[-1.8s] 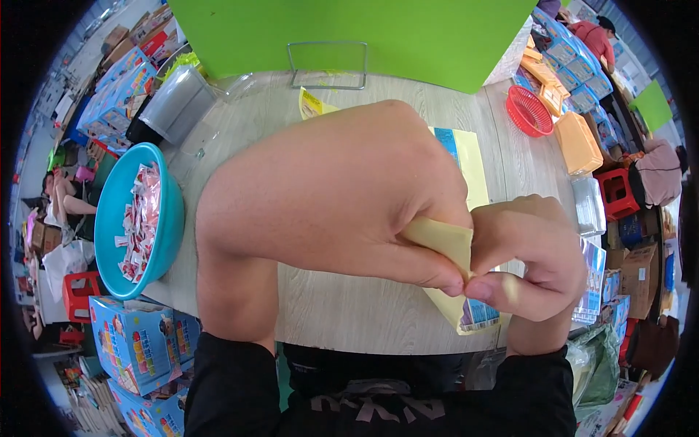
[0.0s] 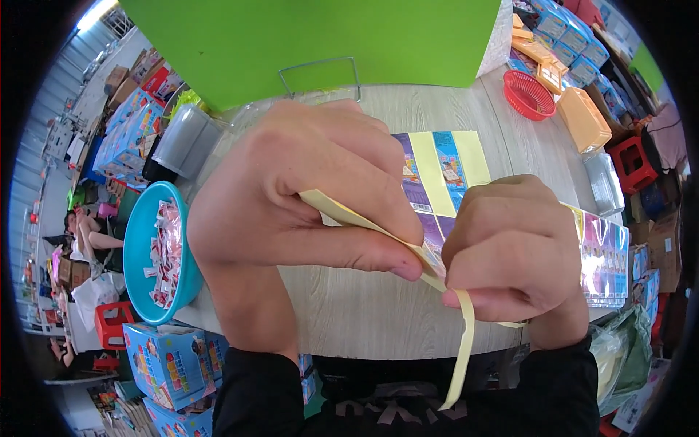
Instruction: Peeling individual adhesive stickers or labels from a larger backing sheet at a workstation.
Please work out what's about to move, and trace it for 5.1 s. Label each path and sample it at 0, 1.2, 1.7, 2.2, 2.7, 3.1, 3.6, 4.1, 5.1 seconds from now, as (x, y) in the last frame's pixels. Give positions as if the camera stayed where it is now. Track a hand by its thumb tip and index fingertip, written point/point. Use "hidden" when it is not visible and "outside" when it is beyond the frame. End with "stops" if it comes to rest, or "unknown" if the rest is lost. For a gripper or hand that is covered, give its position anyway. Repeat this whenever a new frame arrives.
yellow backing sheet with colorful labels: (430, 232) (412, 227) (418, 226) (410, 215) (437, 199) (426, 186) (412, 209) (401, 228) (395, 204)
thin yellow edge strip: (466, 344) (430, 353) (437, 362) (450, 335) (448, 324) (450, 327) (406, 348) (414, 335) (387, 339)
left hand: (389, 288)/(399, 254) (370, 280)/(374, 240) (365, 292)/(371, 243) (354, 245)/(350, 217) (397, 81)/(347, 58) (365, 52)/(359, 58) (361, 60)/(370, 52) (369, 59)/(370, 58) unknown
right hand: (434, 299)/(454, 276) (426, 306)/(441, 284) (427, 307)/(431, 298) (423, 304)/(437, 287) (431, 278)/(435, 263) (421, 263)/(421, 254) (400, 281)/(425, 260) (416, 273)/(421, 255) (402, 270)/(408, 258)

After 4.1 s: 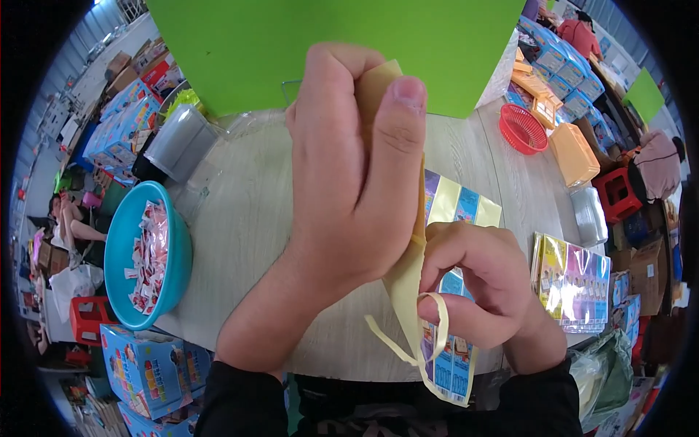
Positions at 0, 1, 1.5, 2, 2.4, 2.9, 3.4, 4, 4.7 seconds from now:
yellow backing sheet with colorful labels: (413, 262) (402, 236) (412, 232) (403, 224) (411, 228) (402, 233) (409, 248) (403, 244) (387, 241)
thin yellow edge strip: (415, 362) (388, 364) (394, 349) (420, 360) (386, 343) (396, 351) (411, 360) (416, 342) (416, 335)
right hand: (420, 303)/(425, 286) (404, 300)/(411, 288) (416, 285)/(415, 279) (408, 285)/(422, 272) (414, 289)/(420, 281) (414, 291)/(422, 276) (418, 300)/(426, 285) (419, 296)/(439, 283) (404, 298)/(422, 281)

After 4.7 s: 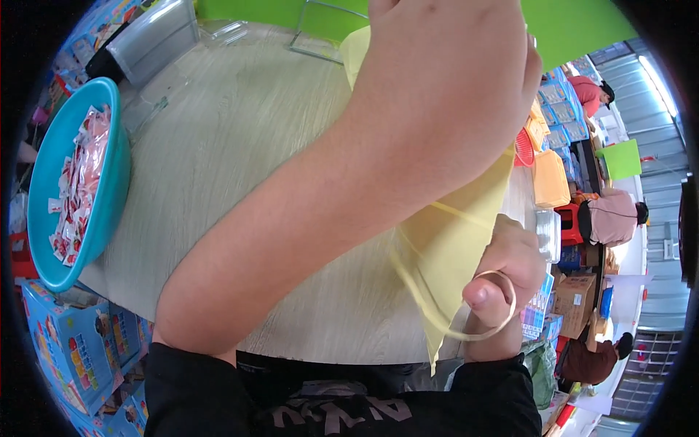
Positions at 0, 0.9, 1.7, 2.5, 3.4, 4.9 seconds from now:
yellow backing sheet with colorful labels: (459, 224) (460, 207) (453, 199) (441, 198) (438, 188) (419, 192)
thin yellow edge strip: (453, 333) (423, 360) (398, 329) (400, 346) (426, 368) (432, 374)
left hand: (502, 23)/(477, 12) (517, 22)/(490, 12) (511, 3)/(485, 3) outside outside outside
right hand: (447, 291)/(460, 272) (441, 306)/(457, 281) (434, 302)/(454, 288) (430, 314)/(445, 297) (440, 346)/(455, 308) (419, 340)/(448, 314)

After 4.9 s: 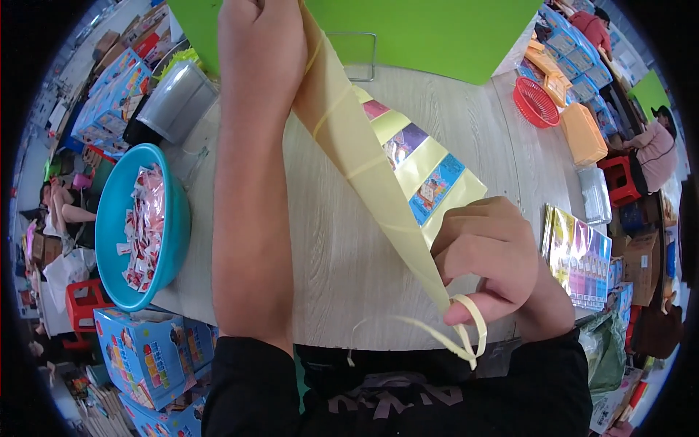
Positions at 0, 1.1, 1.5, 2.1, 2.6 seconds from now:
yellow backing sheet with colorful labels: (377, 175) (370, 178) (373, 179) (358, 188) (359, 183)
thin yellow edge strip: (442, 339) (450, 327) (441, 343) (444, 344) (430, 321)
right hand: (428, 305)/(451, 279) (460, 319)/(466, 289) (453, 334)/(465, 314) (438, 338)/(445, 314) (437, 307)/(449, 297)

